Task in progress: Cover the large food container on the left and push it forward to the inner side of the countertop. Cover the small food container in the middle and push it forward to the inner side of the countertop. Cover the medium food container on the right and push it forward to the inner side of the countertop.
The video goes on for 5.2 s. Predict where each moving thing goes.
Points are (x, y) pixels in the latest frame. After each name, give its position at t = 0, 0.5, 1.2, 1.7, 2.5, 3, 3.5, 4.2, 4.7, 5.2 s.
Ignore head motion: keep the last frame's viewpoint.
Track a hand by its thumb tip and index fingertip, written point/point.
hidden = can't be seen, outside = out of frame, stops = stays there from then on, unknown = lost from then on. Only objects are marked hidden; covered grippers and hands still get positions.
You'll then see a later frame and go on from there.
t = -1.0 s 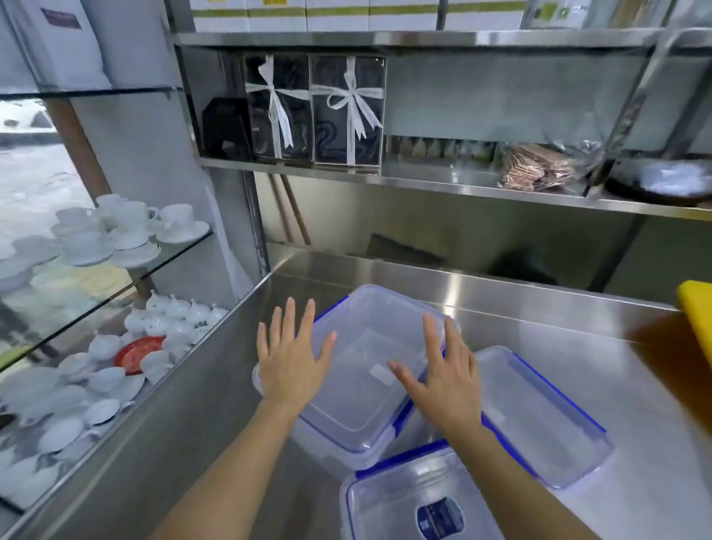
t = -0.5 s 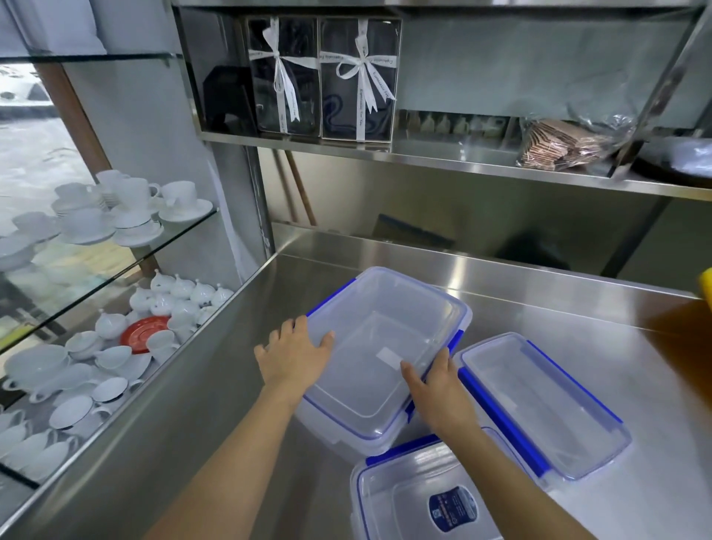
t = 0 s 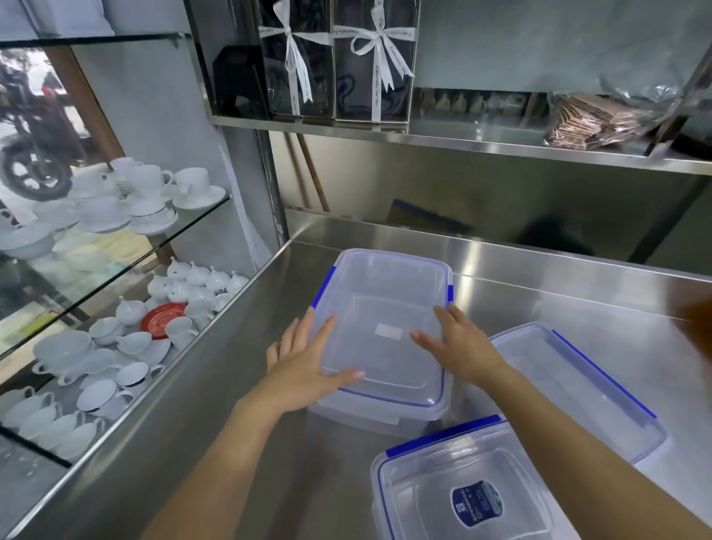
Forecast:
large clear food container with blue clips: (383, 332) (382, 316) (385, 284) (378, 282) stops
small clear food container with blue clips: (573, 392) (573, 392) (573, 392) (554, 397) (543, 380) (537, 364) (523, 299) stops
medium clear food container with blue label: (473, 501) (473, 501) (473, 501) (473, 501) (473, 501) (473, 501) (473, 501) (473, 501) (441, 516) (533, 508)
left hand: (361, 367)/(332, 311) (358, 382)/(356, 320) (364, 329)/(362, 288) (502, 371)/(482, 365) (574, 426)/(514, 355) (541, 419)/(520, 350) (516, 329)/(506, 298) (486, 377)/(466, 355) (469, 453)/(466, 447) (504, 436)/(461, 429)
right hand: (411, 328)/(429, 305) (404, 389)/(399, 317) (405, 337)/(410, 291) (541, 373)/(557, 335) (548, 409)/(578, 363) (555, 431)/(552, 355) (531, 337)/(541, 302) (551, 391)/(563, 376) outside/(520, 499) (561, 461)/(574, 436)

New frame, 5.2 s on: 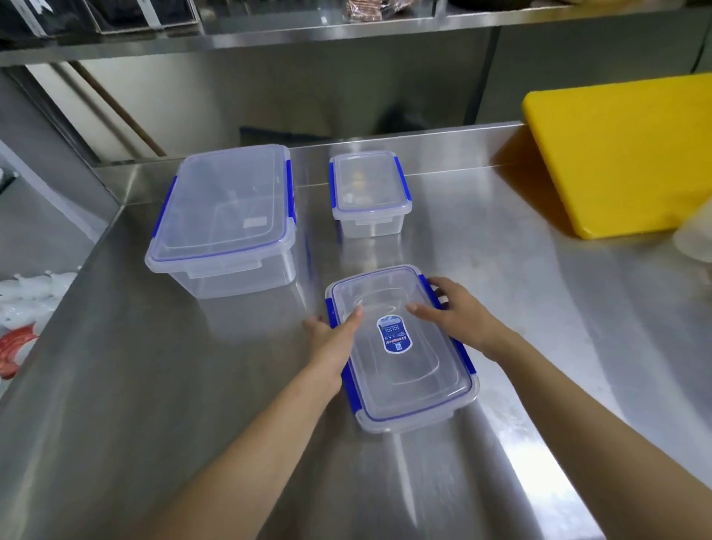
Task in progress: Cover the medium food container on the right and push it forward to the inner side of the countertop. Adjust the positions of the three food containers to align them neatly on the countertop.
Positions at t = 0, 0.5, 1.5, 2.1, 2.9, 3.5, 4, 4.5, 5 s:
medium clear food container with blue label: (399, 345) (420, 337) (467, 197) (460, 180) (502, 173) stops
left hand: (365, 303)/(337, 314) (405, 419)/(364, 297) (459, 225)/(448, 198) (452, 203)/(445, 174) (431, 166)/(414, 153) (376, 194)/(342, 187) (362, 174)/(329, 161) (227, 222)/(192, 215) (225, 224)/(193, 216)
right hand: (405, 301)/(418, 280) (449, 395)/(436, 291) (495, 219)/(497, 198) (486, 197)/(488, 175) (495, 173)/(499, 158) (397, 206)/(401, 181) (387, 189)/(393, 167) (263, 244)/(277, 201) (264, 246)/(271, 212)

